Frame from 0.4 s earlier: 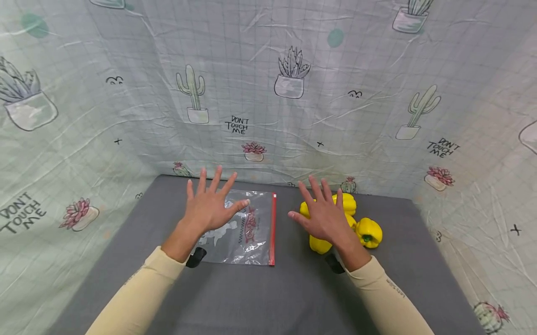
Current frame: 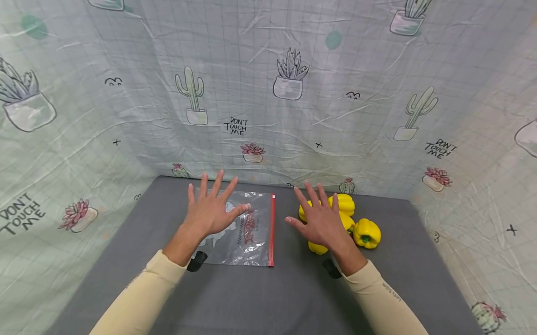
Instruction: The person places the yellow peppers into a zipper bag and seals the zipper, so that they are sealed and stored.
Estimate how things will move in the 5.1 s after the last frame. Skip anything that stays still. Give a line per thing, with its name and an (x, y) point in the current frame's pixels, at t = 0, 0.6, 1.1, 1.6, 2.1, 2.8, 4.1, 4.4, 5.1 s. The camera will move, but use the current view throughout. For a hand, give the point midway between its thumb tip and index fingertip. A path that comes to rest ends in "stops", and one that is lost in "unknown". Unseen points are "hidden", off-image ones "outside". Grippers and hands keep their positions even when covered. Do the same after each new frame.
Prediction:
clear plastic bag with red zipper: (225, 233) (225, 233) (225, 233) (225, 233) (225, 233) (225, 233) (225, 233) (225, 233) (225, 217)

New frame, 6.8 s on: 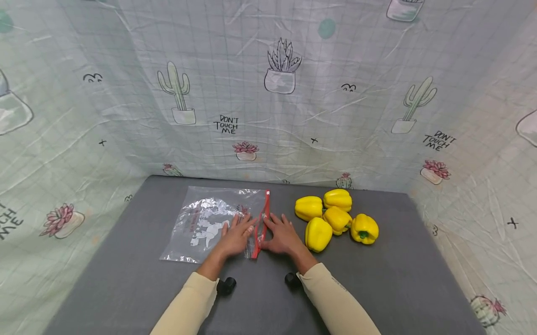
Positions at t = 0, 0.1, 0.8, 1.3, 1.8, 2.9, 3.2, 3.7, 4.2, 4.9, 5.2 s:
left hand: (253, 223) (252, 224) (246, 221) (249, 221) (244, 222) (239, 222) (236, 221) (237, 220) (240, 222) (243, 223) (246, 224)

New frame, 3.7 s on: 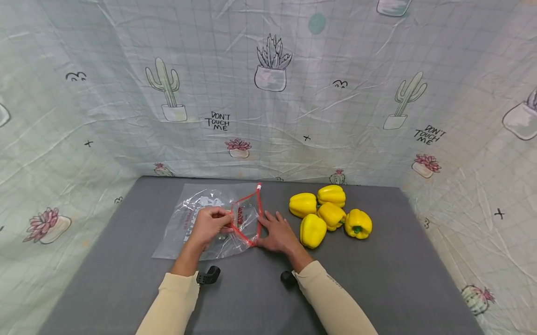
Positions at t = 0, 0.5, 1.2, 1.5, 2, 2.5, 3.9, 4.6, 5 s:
left hand: (231, 218) (234, 221) (237, 222) (240, 222) stops
right hand: (253, 229) (254, 228) (252, 227) (254, 222) (273, 205) (296, 196) (304, 200) (301, 195) (300, 196)

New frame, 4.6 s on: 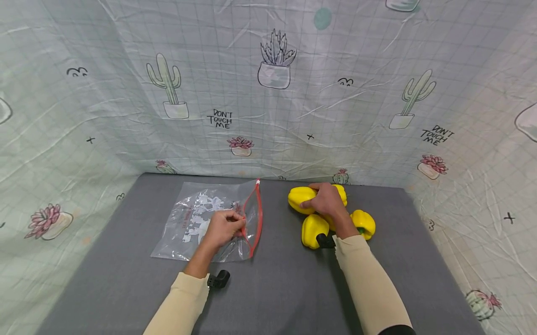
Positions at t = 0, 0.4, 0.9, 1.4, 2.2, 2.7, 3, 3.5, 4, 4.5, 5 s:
yellow bell pepper: (302, 200) (300, 200) (295, 201) (292, 203) (286, 204) (283, 204) (281, 206) (275, 208) (271, 209) (267, 212) (265, 214)
right hand: (304, 195) (302, 195) (296, 197) (293, 199) (288, 199) (285, 200) (282, 202) (277, 203) (273, 205) (268, 207) (265, 210)

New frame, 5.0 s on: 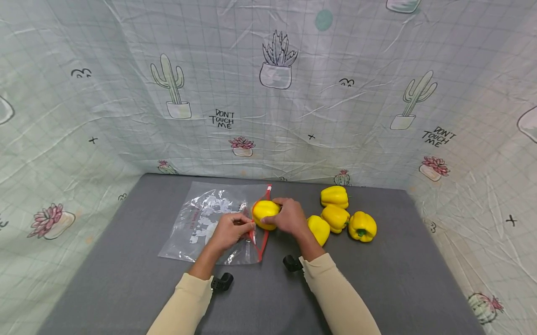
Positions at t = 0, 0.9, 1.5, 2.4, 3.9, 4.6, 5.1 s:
yellow bell pepper: (266, 214) (265, 214) (264, 212) (255, 209) (235, 197) stops
right hand: (266, 210) (265, 215) (265, 212) (263, 212) (258, 208) (254, 209) (252, 211)

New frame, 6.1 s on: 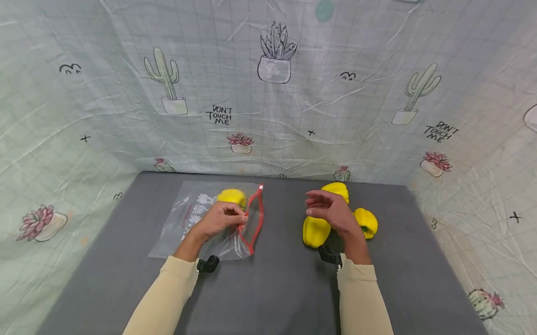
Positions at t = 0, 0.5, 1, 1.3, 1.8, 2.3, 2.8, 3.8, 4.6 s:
yellow bell pepper: (315, 231) (315, 231) (310, 228) (306, 227) (304, 223) (304, 219) (303, 218) (300, 213) (298, 210)
right hand: (307, 204) (314, 219) (305, 219) (301, 219) (300, 222) (300, 220) (298, 217) (298, 211) (297, 206)

